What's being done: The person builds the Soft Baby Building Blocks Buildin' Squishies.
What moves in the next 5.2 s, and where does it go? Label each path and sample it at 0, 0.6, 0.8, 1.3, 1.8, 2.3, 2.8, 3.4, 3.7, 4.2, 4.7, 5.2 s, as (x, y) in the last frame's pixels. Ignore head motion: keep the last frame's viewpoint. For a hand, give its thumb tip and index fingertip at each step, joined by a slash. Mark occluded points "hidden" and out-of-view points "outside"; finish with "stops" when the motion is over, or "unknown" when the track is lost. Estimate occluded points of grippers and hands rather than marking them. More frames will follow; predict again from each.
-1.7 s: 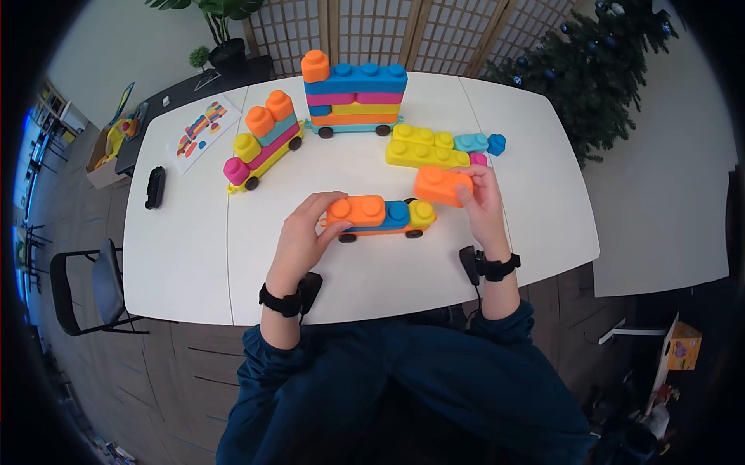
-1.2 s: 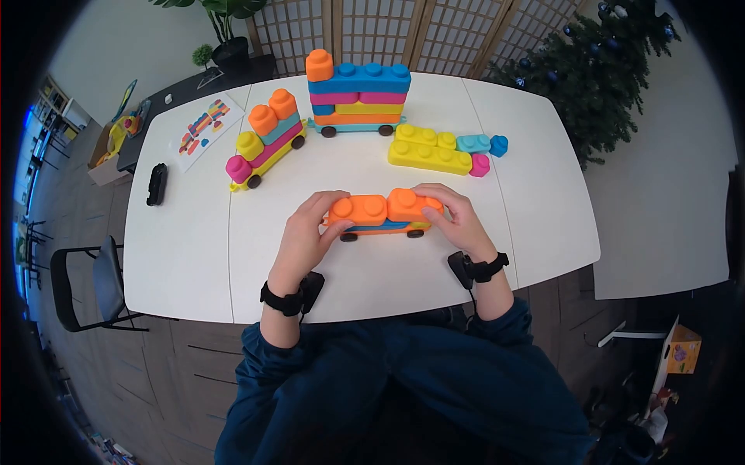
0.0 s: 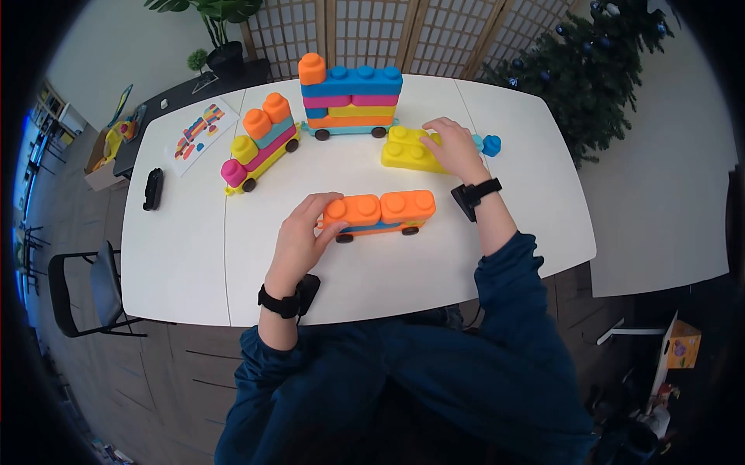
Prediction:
yellow two-stud block: (409, 137) (378, 157) (353, 197) (352, 205) (346, 203) stops
yellow single-stud block: (437, 139) (437, 139) (437, 139) (437, 139) (437, 139) (436, 140) (397, 193) (394, 198) stops
blue single-stud block: (491, 145) (491, 145) (491, 145) (491, 145) (491, 145) (491, 145) (491, 145) (491, 145) (491, 145) (491, 145) (497, 137) (422, 190)
left hand: (347, 221)/(338, 195) (347, 220)/(338, 194) (347, 222)/(334, 196) (351, 226)/(333, 181) stops
right hand: (423, 138)/(427, 128) (396, 160)/(401, 143) (369, 199)/(371, 181) (364, 209)/(359, 189) (407, 166)/(409, 149) (435, 139)/(441, 132) (399, 196)/(402, 178) (388, 204)/(394, 184) (387, 203)/(393, 183) (485, 136)/(490, 125) (488, 144)/(495, 125) (418, 211)/(415, 178)

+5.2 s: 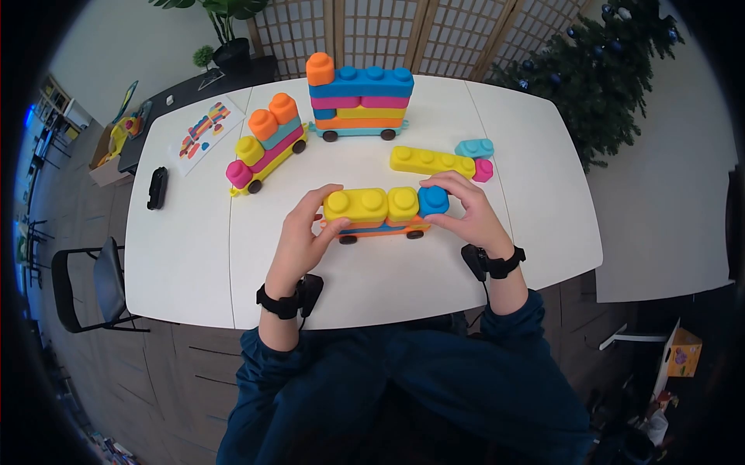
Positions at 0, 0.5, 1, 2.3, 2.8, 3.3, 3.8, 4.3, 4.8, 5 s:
blue single-stud block: (433, 201) (431, 202) (425, 222) stops
long yellow four-stud block: (432, 162) (432, 162) (432, 162) (384, 195) (382, 199) (382, 204) (383, 220) stops
light blue two-stud block: (475, 148) (475, 148) (475, 148) (475, 148) (475, 148) (475, 148) (474, 149) (477, 131) (388, 180) (388, 185)
left hand: (346, 217)/(339, 185) (348, 221)/(338, 182) (347, 219)/(336, 181) (327, 202)/(326, 170) (328, 206)/(324, 175) (341, 200)/(332, 173) stops
right hand: (426, 218)/(424, 184) (423, 217)/(422, 183) (434, 199)/(434, 164) (420, 206)/(422, 174) (417, 209)/(419, 172) (419, 208)/(423, 161) (487, 146)/(490, 139) (480, 133)/(488, 124) (403, 183)/(415, 161) (401, 189)/(413, 170)

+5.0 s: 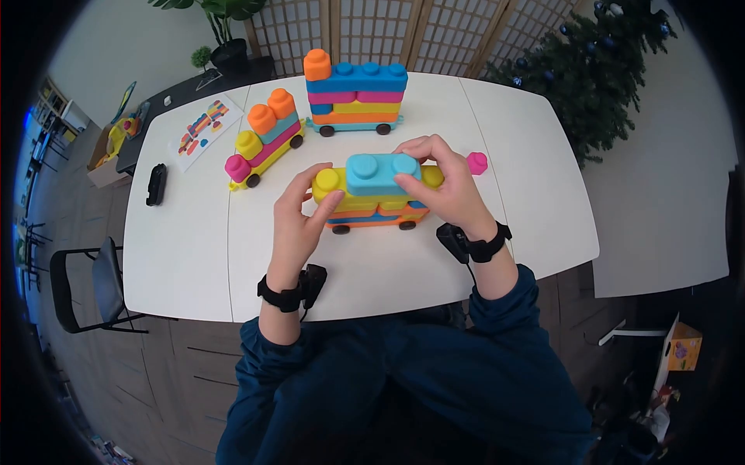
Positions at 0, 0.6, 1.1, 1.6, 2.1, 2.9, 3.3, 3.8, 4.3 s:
orange wheeled block wagon: (375, 215) (375, 214) (376, 214) (375, 214) (375, 214) (455, 161) (452, 153) (445, 151) (445, 151)
orange two-stud block: (400, 212) (400, 212) (400, 212) (400, 212) (400, 212) (475, 174) (471, 159) stops
yellow two-stud block: (355, 207) (355, 207) (355, 207) (355, 207) (354, 208) (449, 135) (447, 125) (438, 119) (438, 119)
yellow single-stud block: (392, 206) (392, 206) (392, 206) (392, 206) (392, 205) (471, 151) (467, 139) stops
blue single-stud block: (417, 205) (417, 205) (417, 205) (417, 205) (419, 206) (490, 167) (485, 153) stops
long yellow four-stud block: (377, 195) (377, 195) (377, 195) (377, 195) (380, 200) (468, 137) (465, 124) stops
light blue two-stud block: (383, 173) (383, 173) (383, 173) (383, 173) (380, 173) (477, 117) (474, 104) stops
pink single-stud block: (477, 163) (476, 163) (470, 150) (438, 170) (434, 172) (510, 145) (503, 129) stops
left hand: (340, 188)/(328, 163) (338, 188)/(329, 162) (339, 188)/(330, 162) (339, 188)/(330, 162) (334, 188)/(324, 158) (450, 115)/(427, 89) (449, 98)/(428, 87) (374, 193)/(364, 171) (215, 243)/(218, 242)
right hand: (397, 176)/(407, 158) (469, 154)/(476, 140) (469, 154)/(473, 137) (431, 180)/(429, 150) (421, 203)/(418, 160) (470, 183)/(474, 160) (465, 172)/(471, 156) (488, 192)/(498, 167) (522, 226)/(524, 217)

